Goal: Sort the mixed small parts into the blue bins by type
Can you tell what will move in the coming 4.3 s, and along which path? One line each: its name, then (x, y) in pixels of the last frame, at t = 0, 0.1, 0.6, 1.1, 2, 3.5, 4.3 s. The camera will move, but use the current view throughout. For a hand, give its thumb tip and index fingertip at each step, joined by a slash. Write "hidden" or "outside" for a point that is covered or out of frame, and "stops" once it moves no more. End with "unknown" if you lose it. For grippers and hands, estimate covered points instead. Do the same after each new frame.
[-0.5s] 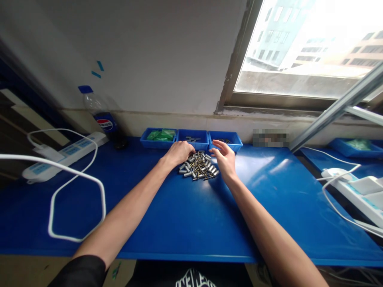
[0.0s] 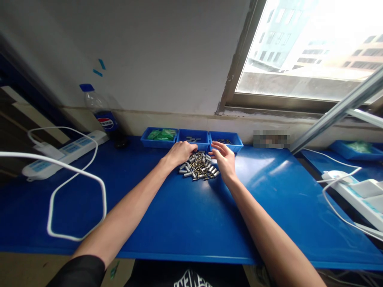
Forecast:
small dark screw: hidden hidden hidden (197, 146) (196, 155) hidden hidden
left hand: (192, 152)/(196, 152) (191, 152)/(196, 151) (189, 151)/(195, 151) (193, 149)/(198, 148) (190, 158)/(196, 157) (189, 153)/(196, 150) (199, 159)/(206, 142)
right hand: (213, 148)/(212, 143) (213, 148)/(212, 143) (212, 148)/(211, 144) (212, 149)/(210, 144) (210, 152)/(207, 148) (215, 145)/(214, 144) (203, 153)/(202, 148)

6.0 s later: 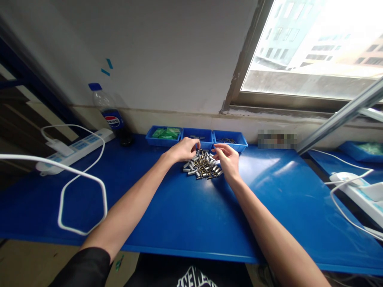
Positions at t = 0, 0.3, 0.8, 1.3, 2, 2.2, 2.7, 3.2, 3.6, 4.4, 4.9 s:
small dark screw: hidden hidden hidden hidden (204, 150) (207, 151) (212, 149) hidden hidden hidden hidden
left hand: (195, 152)/(200, 151) (199, 152)/(203, 148) (197, 153)/(203, 150) (191, 154)/(197, 154) (205, 152)/(208, 147) (206, 154)/(207, 147) (201, 152)/(205, 153) (194, 154)/(201, 153) (191, 153)/(196, 153) (198, 150)/(203, 149) (202, 152)/(205, 149)
right hand: (216, 148)/(214, 146) (212, 151)/(210, 146) (207, 153)/(206, 150) (216, 147)/(217, 140) (213, 150)/(212, 146) (210, 150)/(209, 149) (216, 146)/(213, 148) (223, 145)/(220, 139) (221, 145)/(218, 141) (216, 146)/(213, 144) (206, 153)/(206, 150)

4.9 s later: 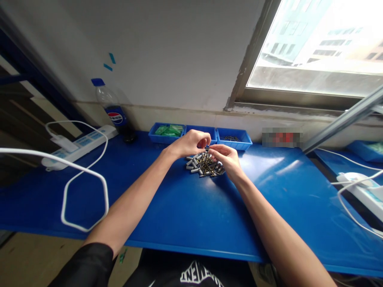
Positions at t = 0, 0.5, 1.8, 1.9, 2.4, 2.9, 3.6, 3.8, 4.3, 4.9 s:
silver metal sleeve: hidden (189, 157) (206, 149) (206, 150) (203, 136) hidden hidden hidden hidden hidden
silver metal sleeve: hidden hidden hidden hidden (189, 159) (191, 158) (201, 150) (207, 149) (208, 146) hidden
left hand: (205, 150)/(208, 147) (188, 156)/(193, 152) (206, 151)/(209, 145) (206, 152)/(209, 147) (202, 139)/(203, 136) (187, 159)/(194, 156) (200, 153)/(204, 148) (207, 152)/(210, 144) (208, 148)/(207, 145) (192, 161)/(195, 156)
right hand: (209, 151)/(209, 148) (221, 147)/(223, 139) (209, 151)/(208, 149) (209, 152)/(207, 149) (213, 148)/(211, 146) (217, 146)/(214, 145) (215, 146)/(213, 146) (211, 149)/(209, 147) (211, 149)/(210, 145) (214, 147)/(212, 147)

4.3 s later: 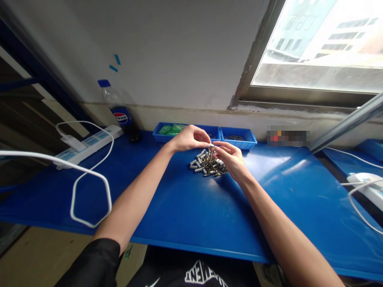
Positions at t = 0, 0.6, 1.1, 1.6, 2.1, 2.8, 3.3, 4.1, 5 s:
silver metal sleeve: (193, 163) (193, 163) (201, 151) (210, 147) (206, 140) hidden hidden hidden hidden
silver metal sleeve: hidden hidden hidden (193, 167) (193, 167) (194, 167) (194, 162) (209, 148) hidden
left hand: (211, 147)/(211, 144) (195, 160)/(199, 155) (197, 154)/(203, 151) (211, 151)/(208, 145) (209, 142)/(206, 139) (193, 168)/(198, 162) (190, 164)/(195, 160) (211, 152)/(211, 144) (201, 168)/(201, 162)

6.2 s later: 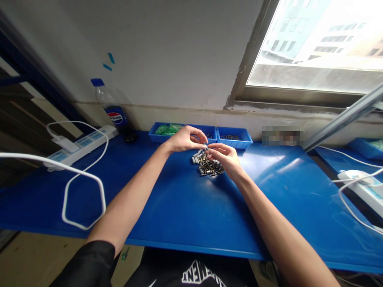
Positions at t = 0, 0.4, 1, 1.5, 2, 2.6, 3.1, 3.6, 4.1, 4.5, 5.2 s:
silver metal sleeve: hidden (196, 160) (197, 159) (194, 155) (204, 147) (208, 145) (204, 136) hidden hidden hidden hidden
silver metal sleeve: hidden hidden hidden hidden hidden hidden hidden (200, 151) (199, 148) (207, 146) (207, 144)
left hand: (208, 149)/(208, 144) (207, 142)/(205, 140) (196, 158)/(200, 154) (188, 156)/(197, 153) (204, 146)/(207, 141) (209, 147)/(210, 142) (207, 139)/(205, 135) (199, 153)/(203, 150) (197, 151)/(202, 147) (206, 148)/(207, 141) (207, 146)/(207, 140)

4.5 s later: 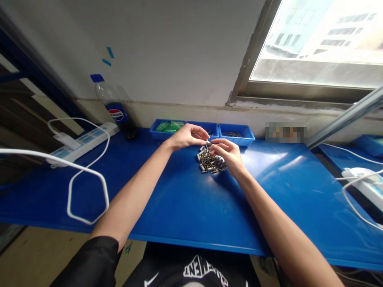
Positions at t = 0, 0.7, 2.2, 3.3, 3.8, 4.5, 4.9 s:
silver metal sleeve: hidden hidden (201, 147) (202, 130) hidden hidden hidden
silver metal sleeve: hidden hidden hidden hidden (204, 149) (208, 141) (210, 142)
left hand: (208, 145)/(209, 138) (208, 143)/(208, 137) (198, 147)/(204, 146) (204, 131)/(202, 127) (201, 150)/(206, 149) (209, 138)/(208, 137) (210, 143)/(211, 139)

